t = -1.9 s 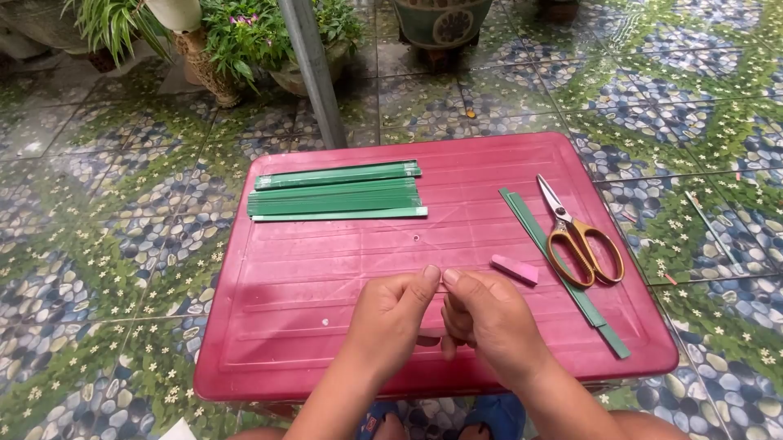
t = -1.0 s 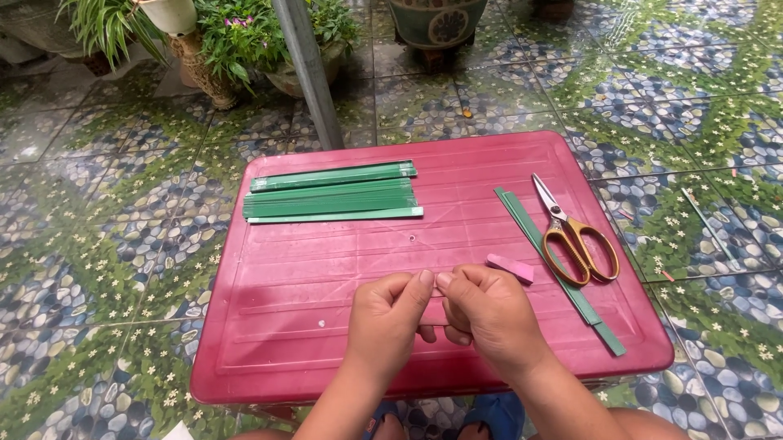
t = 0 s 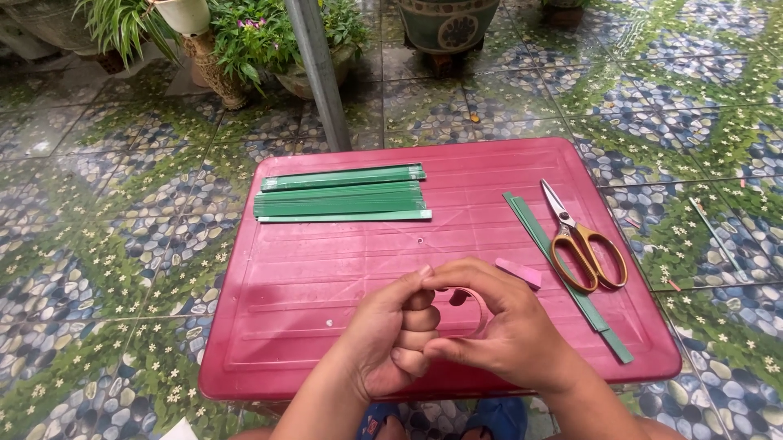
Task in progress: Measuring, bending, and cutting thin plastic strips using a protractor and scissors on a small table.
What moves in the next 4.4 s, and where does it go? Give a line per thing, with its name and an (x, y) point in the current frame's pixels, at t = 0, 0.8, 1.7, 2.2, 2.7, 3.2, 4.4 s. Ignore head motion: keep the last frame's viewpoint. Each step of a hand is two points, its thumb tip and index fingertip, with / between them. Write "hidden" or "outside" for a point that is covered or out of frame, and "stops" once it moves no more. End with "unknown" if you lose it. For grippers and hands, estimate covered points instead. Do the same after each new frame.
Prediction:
pink plastic strip: (483, 315) (453, 322) (455, 329) (450, 303) (453, 306) (449, 294) (451, 288)
left hand: (428, 264)/(408, 302) (412, 259)/(388, 298) (413, 260)/(395, 302) (390, 243)/(381, 284) (394, 245)/(384, 288) (385, 242)/(379, 287) (397, 247)/(387, 292)
right hand: (429, 347)/(423, 285) (423, 388)/(416, 269) (417, 383)/(415, 276) (435, 352)/(429, 257) (435, 355)/(433, 310) (454, 311)/(438, 336) (457, 297)/(455, 329)

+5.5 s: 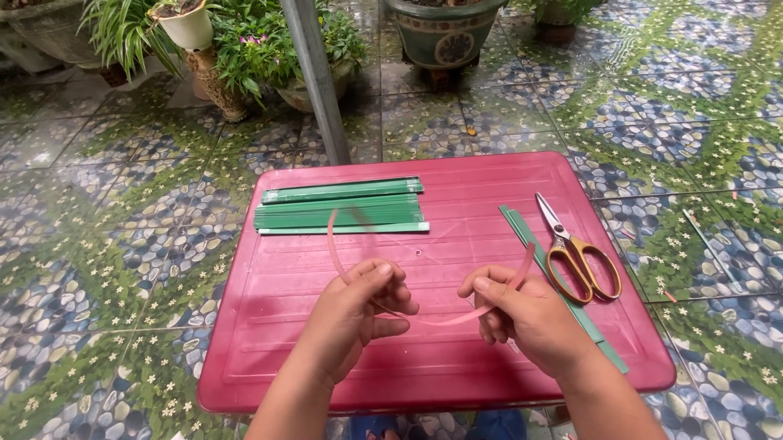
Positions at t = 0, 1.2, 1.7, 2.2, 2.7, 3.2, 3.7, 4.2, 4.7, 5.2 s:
pink plastic strip: (422, 321) (440, 280) (483, 249) (401, 261) (363, 276) (438, 264) (437, 269) (421, 298) (403, 351) (387, 367)
left hand: (390, 266)/(398, 278) (425, 278)/(431, 265) (360, 253)/(363, 246) (360, 247)/(383, 254) (379, 258)/(408, 271) (401, 272)/(411, 259) (413, 270)/(426, 263) (369, 258)/(364, 247) (308, 239)/(333, 236) (351, 262)/(371, 249)
right hand: (476, 281)/(464, 298) (451, 281)/(453, 284) (516, 245)/(508, 246) (509, 256)/(491, 256) (478, 272)/(466, 266) (478, 273)/(468, 258) (463, 281)/(456, 266) (495, 271)/(484, 273) (505, 302)/(497, 306) (478, 293)/(471, 300)

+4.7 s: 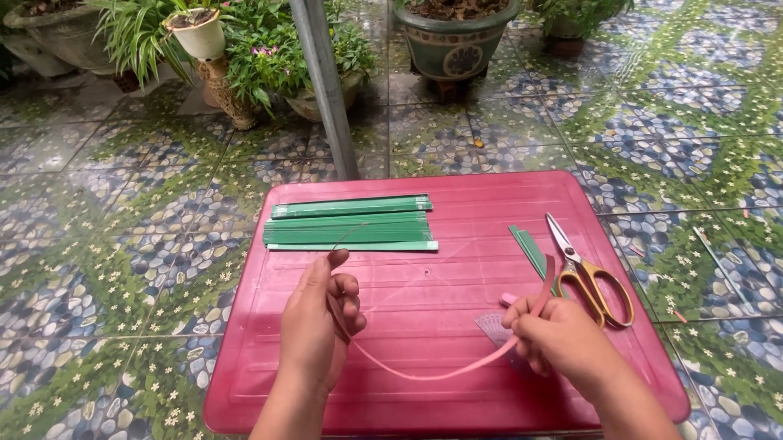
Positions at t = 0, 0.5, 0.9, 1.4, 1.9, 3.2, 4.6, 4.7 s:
pink plastic strip: (414, 376) (396, 392) (395, 392) (400, 415) (398, 428) (448, 224) (494, 256) (483, 227)
clear plastic protractor: (493, 326) hidden hidden hidden hidden hidden (499, 313) (508, 313)
left hand: (319, 259)/(344, 256) (362, 284)/(382, 270) (366, 289)/(390, 277) (364, 294)/(376, 287) (363, 278)/(397, 276) (482, 378)/(478, 325) (451, 357)/(465, 325) (449, 348)/(457, 321)
right hand: (518, 327)/(509, 330) (489, 315)/(482, 322) (491, 306)/(481, 313) (481, 311)/(475, 318) (480, 306)/(462, 320) (464, 338)/(456, 303) (496, 326)/(506, 333) (494, 310)/(496, 313)

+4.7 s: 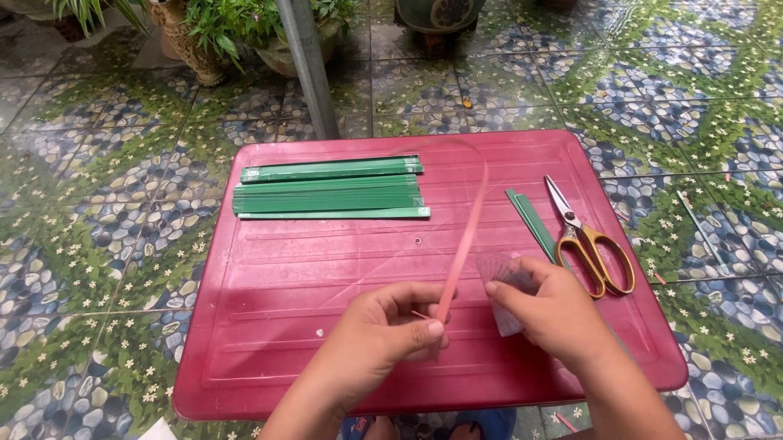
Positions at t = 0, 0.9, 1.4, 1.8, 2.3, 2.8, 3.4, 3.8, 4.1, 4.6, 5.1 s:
pink plastic strip: (482, 196) (431, 193) (433, 192) (433, 192) (434, 191) (435, 193) (436, 195) (436, 193) (436, 195) (444, 198) (448, 203)
clear plastic protractor: (505, 288) (461, 297) (461, 298) (460, 300) (460, 300) (460, 300) (460, 299) (460, 299) (458, 302) (463, 315) (465, 318)
left hand: (443, 330)/(451, 299) (441, 316)/(442, 283) (440, 315)/(442, 280) (440, 317)/(442, 282) (438, 316)/(441, 279) (437, 317)/(443, 278) (442, 328)/(444, 279) (442, 326)/(441, 277) (442, 326)/(444, 280) stops
right hand: (489, 285)/(491, 288) (444, 311)/(434, 282) (443, 311)/(435, 287) (441, 312)/(436, 291) (441, 311)/(435, 287) (440, 312)/(433, 285) (440, 311)/(430, 283) (439, 310)/(432, 283) (437, 311)/(430, 292) (451, 296)/(443, 296) (448, 295)/(439, 293)

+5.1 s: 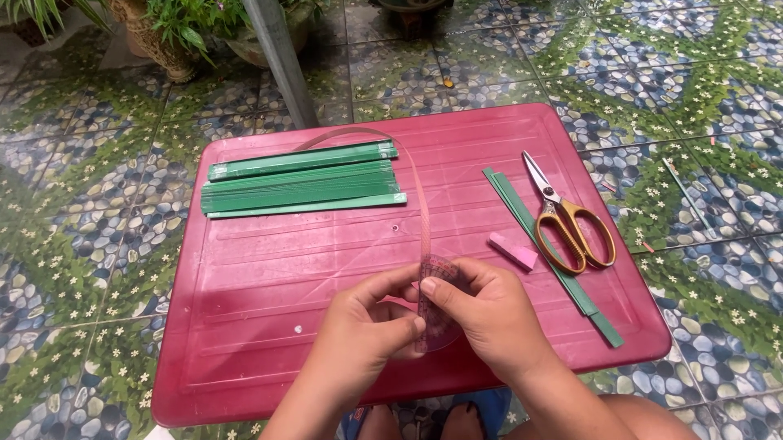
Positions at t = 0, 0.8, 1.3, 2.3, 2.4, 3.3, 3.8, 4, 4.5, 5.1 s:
pink plastic strip: (418, 187) (403, 190) (384, 188) (385, 189) (386, 189) (386, 197) (428, 225) (447, 218) (454, 223) (467, 206)
clear plastic protractor: (442, 304) (437, 307) (426, 309) (426, 310) (427, 310) (434, 314) (455, 270) (455, 264) (456, 267) (460, 268)
left hand: (424, 323)/(423, 270) (401, 297)/(415, 278) (401, 292)/(418, 279) (399, 292)/(418, 280) (399, 292)/(418, 281) (398, 295)/(417, 283) (412, 305)/(425, 309) (413, 312)/(431, 317) (412, 317)/(428, 329) (414, 315)/(430, 325)
right hand: (423, 283)/(415, 281) (418, 297)/(428, 313) (408, 310)/(406, 313) (408, 310)/(409, 319) (408, 312)/(409, 321) (419, 318)/(434, 323) (456, 256)/(453, 257) (436, 277)/(447, 257) (438, 277)/(442, 264) (437, 278)/(442, 249)

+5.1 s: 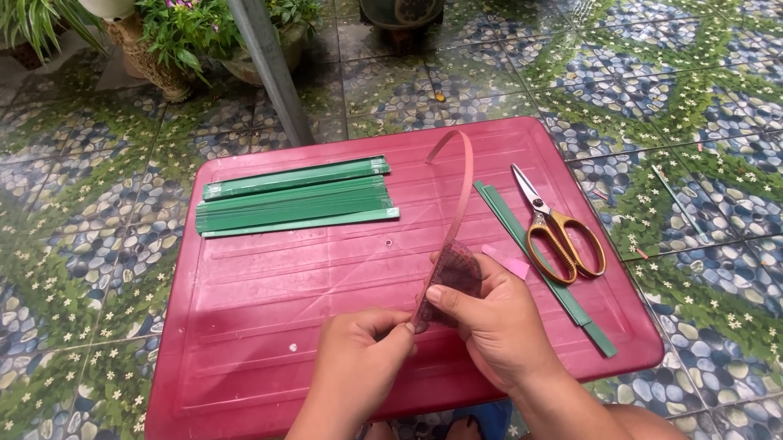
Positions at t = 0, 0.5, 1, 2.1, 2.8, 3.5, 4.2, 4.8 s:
pink plastic strip: (458, 220) (454, 224) (451, 225) (390, 264) (384, 272) (380, 272) (385, 273) (430, 268)
clear plastic protractor: (453, 281) (451, 282) (452, 281) (411, 321) (409, 325) (410, 329) (438, 298) (451, 273)
left hand: (408, 329)/(425, 339) (407, 330)/(426, 336) (414, 328)/(429, 332) (384, 296)/(401, 287) (384, 300)/(400, 294) (379, 301)/(395, 295) (383, 301)/(399, 297) (412, 323)/(428, 318)
right hand: (430, 291)/(434, 263) (428, 289)/(437, 269) (427, 290)/(435, 273) (387, 337)/(378, 313) (387, 340)/(376, 316) (387, 347)/(383, 321) (419, 313)/(423, 289) (434, 284)/(434, 273)

